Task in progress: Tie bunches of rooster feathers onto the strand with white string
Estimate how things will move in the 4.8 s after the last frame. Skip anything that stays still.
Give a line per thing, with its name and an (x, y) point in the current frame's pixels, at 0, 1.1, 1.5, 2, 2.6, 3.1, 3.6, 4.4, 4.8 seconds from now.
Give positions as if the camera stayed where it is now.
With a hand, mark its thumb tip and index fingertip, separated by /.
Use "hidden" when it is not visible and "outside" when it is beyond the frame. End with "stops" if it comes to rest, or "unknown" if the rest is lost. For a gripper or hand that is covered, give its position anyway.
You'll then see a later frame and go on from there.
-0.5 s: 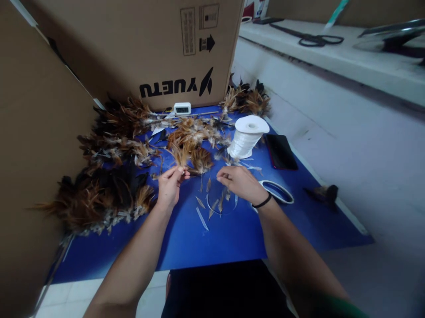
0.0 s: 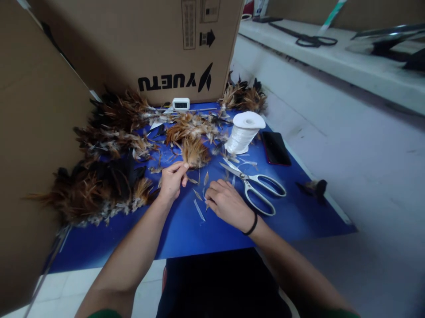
small bunch of golden-brown feathers: (194, 154) (197, 156) (198, 156) (197, 156) (195, 158) (203, 163) (193, 159) (198, 155) (197, 153)
short piece of white string: (206, 201) (202, 169) (200, 170) (200, 170) (198, 172) (197, 174) (199, 170) (194, 169) (192, 165)
left hand: (190, 164)/(192, 167) (195, 169)/(197, 172) (195, 168)/(197, 172) (197, 169)/(199, 173) (196, 175)/(199, 183) (197, 173)/(194, 187) (200, 183)/(204, 189) (192, 171)/(197, 174) (192, 170)/(194, 171)
right hand: (207, 199)/(209, 202) (206, 169)/(205, 171) (206, 170)/(205, 172) (206, 170)/(205, 173) (202, 172)/(203, 174) (201, 171)/(201, 172) (204, 174)/(204, 178) (199, 172)/(196, 175) (194, 166)/(192, 172)

